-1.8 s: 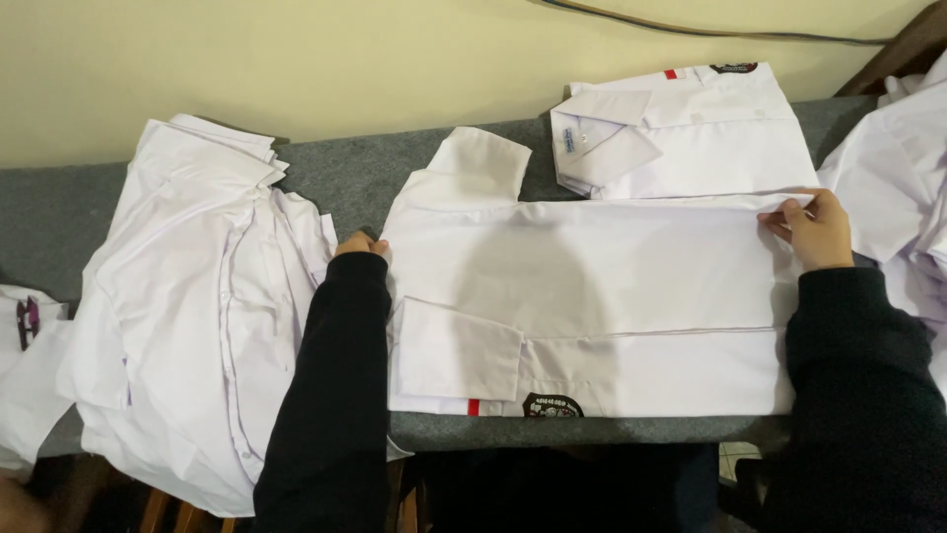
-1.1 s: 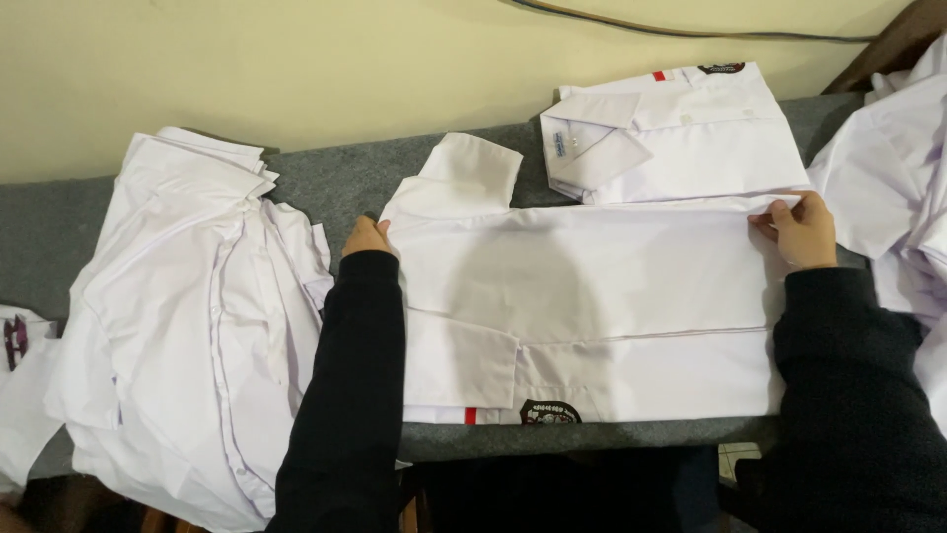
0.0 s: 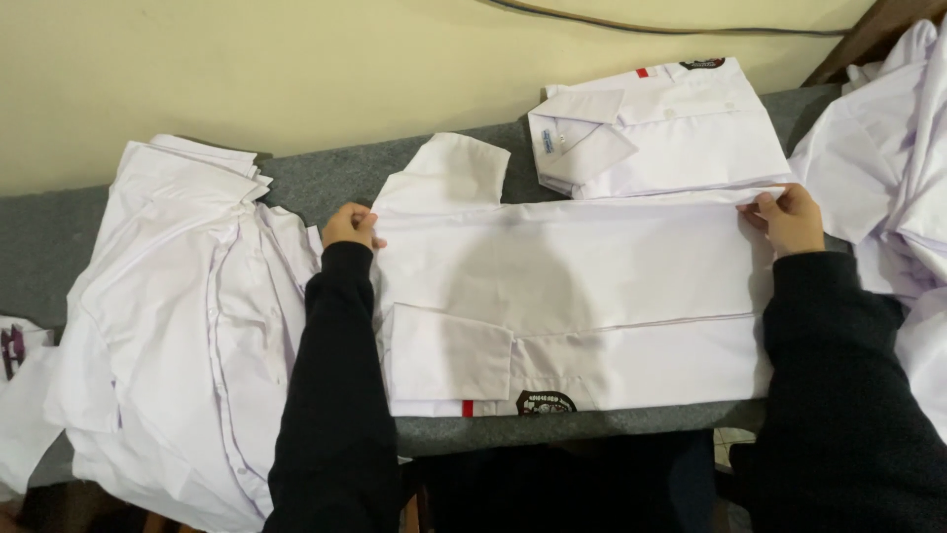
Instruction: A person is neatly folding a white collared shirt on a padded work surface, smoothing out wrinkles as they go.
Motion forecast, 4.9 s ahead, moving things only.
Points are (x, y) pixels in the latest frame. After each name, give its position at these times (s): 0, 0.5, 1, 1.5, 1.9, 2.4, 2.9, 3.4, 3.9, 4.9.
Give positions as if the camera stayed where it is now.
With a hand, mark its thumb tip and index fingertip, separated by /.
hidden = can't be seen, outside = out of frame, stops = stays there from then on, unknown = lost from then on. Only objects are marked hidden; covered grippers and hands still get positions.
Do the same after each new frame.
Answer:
white collared shirt: (571, 303) (575, 311) (588, 326) (586, 333) (584, 333) (572, 331) (568, 332) (567, 330) (578, 330) (569, 327)
left hand: (372, 215)/(371, 217) (355, 229)/(357, 230) (356, 298)/(358, 295) (372, 325)/(367, 315) (388, 258)/(386, 257) (393, 367)/(386, 333) (377, 380)/(367, 343) (285, 331)/(294, 305) (360, 272)/(343, 267) (358, 272)/(352, 268)
right hand: (763, 193)/(762, 190) (791, 202)/(791, 198) (802, 296)/(792, 281) (817, 305)/(782, 299) (802, 280)/(796, 278) (759, 301)/(769, 283) (757, 301)/(766, 283) (769, 290)/(785, 283) (778, 271)/(796, 278) (757, 229)/(771, 224)

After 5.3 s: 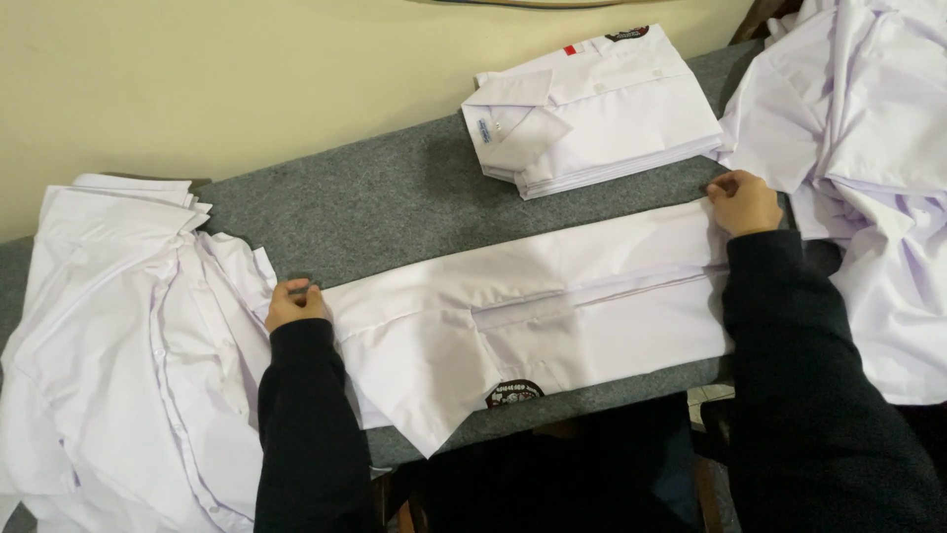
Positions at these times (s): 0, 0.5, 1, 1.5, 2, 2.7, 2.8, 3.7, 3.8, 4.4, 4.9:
left hand: (313, 289)/(308, 287) (311, 291)/(306, 285) (303, 299)/(306, 287) (311, 296)/(312, 295) (316, 299)/(315, 297) (311, 292)/(312, 297) (314, 297)/(312, 291) (314, 308)/(310, 305) (316, 307)/(312, 306) (308, 298)/(312, 303) (307, 287)/(284, 282)
right hand: (713, 190)/(712, 188) (694, 195)/(705, 201) (709, 196)/(712, 196) (706, 193)/(718, 194) (713, 188)/(724, 192) (710, 188)/(726, 191) (711, 185)/(723, 191) (712, 183)/(723, 189) (712, 183)/(723, 190) (712, 186)/(721, 189) (717, 194)/(738, 156)

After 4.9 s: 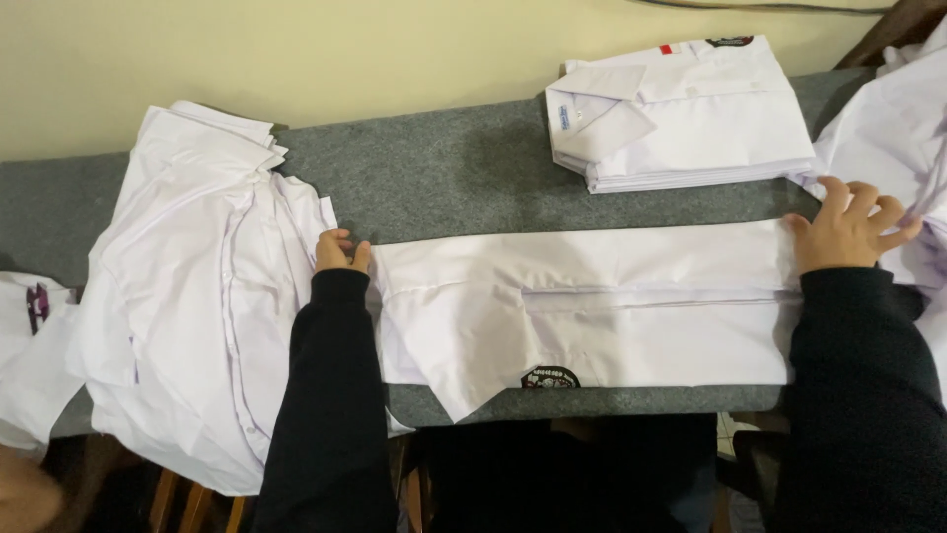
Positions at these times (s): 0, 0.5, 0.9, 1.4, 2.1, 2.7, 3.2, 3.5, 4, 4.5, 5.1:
left hand: (364, 245)/(344, 235) (514, 286)/(503, 250) (515, 309)/(505, 258) (542, 264)/(543, 239) (547, 278)/(543, 237) (547, 278)/(543, 238) (549, 279)/(542, 238) (550, 276)/(542, 236) (549, 280)/(542, 238) (546, 274)/(533, 236) (439, 262)/(399, 235)
right hand: (795, 221)/(828, 185) (614, 294)/(617, 245) (630, 292)/(626, 256) (547, 259)/(554, 219) (695, 254)/(712, 219) (735, 237)/(766, 209) (734, 215)/(788, 187) (572, 240)/(557, 220) (685, 259)/(690, 228) (730, 251)/(767, 221) (731, 247)/(769, 220)

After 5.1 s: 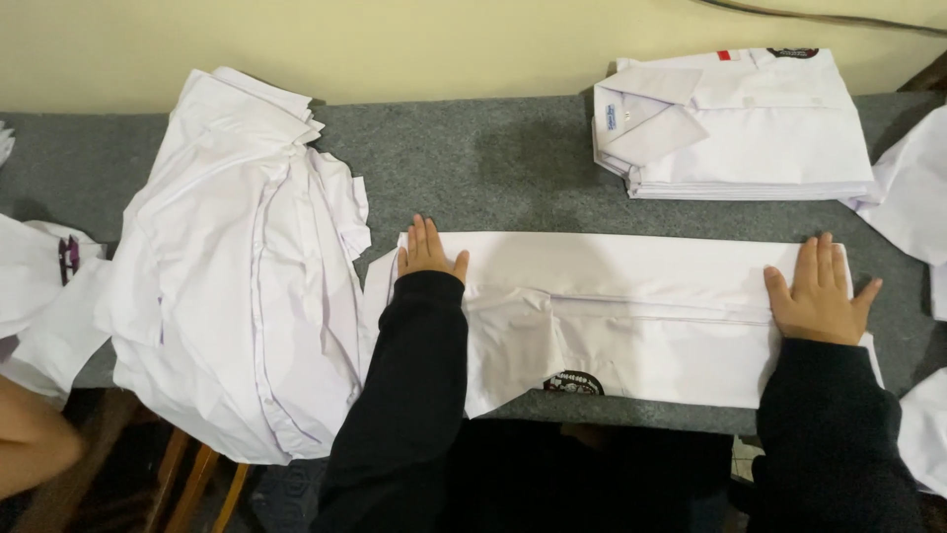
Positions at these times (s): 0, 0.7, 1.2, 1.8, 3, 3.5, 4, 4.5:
white collared shirt: (610, 315) (624, 318) (631, 324) (634, 325) (620, 321) (623, 323) (624, 321) (611, 317)
left hand: (464, 253)/(425, 221) (403, 292)/(401, 296) (426, 288)/(417, 302) (425, 290)/(416, 303) (427, 293)/(417, 300) (427, 294)/(417, 301) (425, 293)/(416, 301) (284, 316)/(277, 305)
right hand: (771, 267)/(813, 243) (580, 244)/(573, 209) (440, 263)/(421, 260) (427, 252)/(410, 248) (404, 247)/(406, 244) (401, 238)/(403, 234) (407, 242)/(408, 232) (496, 199)/(490, 175)

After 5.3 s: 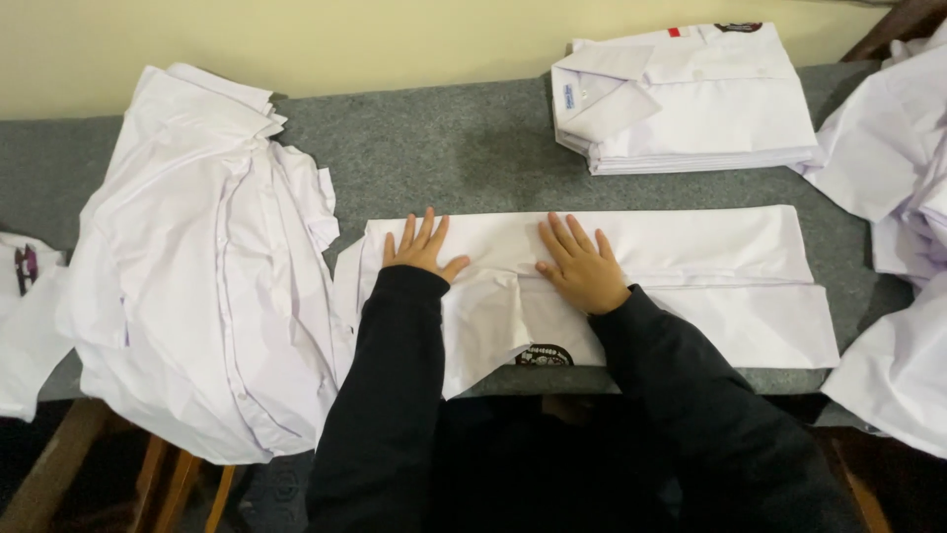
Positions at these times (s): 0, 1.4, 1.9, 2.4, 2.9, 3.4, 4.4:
right hand: (537, 264)/(540, 227) (774, 217)/(780, 212) (777, 215)/(813, 189) (713, 251)/(736, 217) (723, 253)/(750, 216) (834, 239)/(833, 224) (792, 250)/(813, 257)

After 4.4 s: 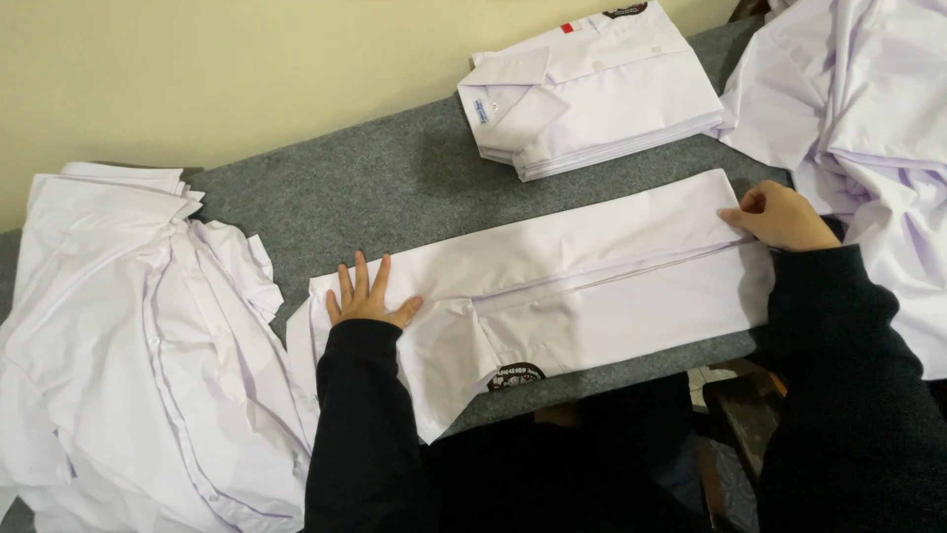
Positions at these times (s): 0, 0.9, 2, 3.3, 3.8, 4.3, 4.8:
left hand: (421, 298)/(385, 257) (421, 298)/(385, 257) (425, 295)/(386, 259) (315, 366)/(302, 332) (412, 432)/(412, 398) (398, 415)/(402, 399) (348, 329)/(361, 327)
right hand: (722, 213)/(743, 215) (718, 218)/(744, 219) (658, 231)/(676, 192) (593, 258)/(596, 197) (486, 364)/(464, 359) (482, 365)/(475, 362) (443, 292)/(431, 283)

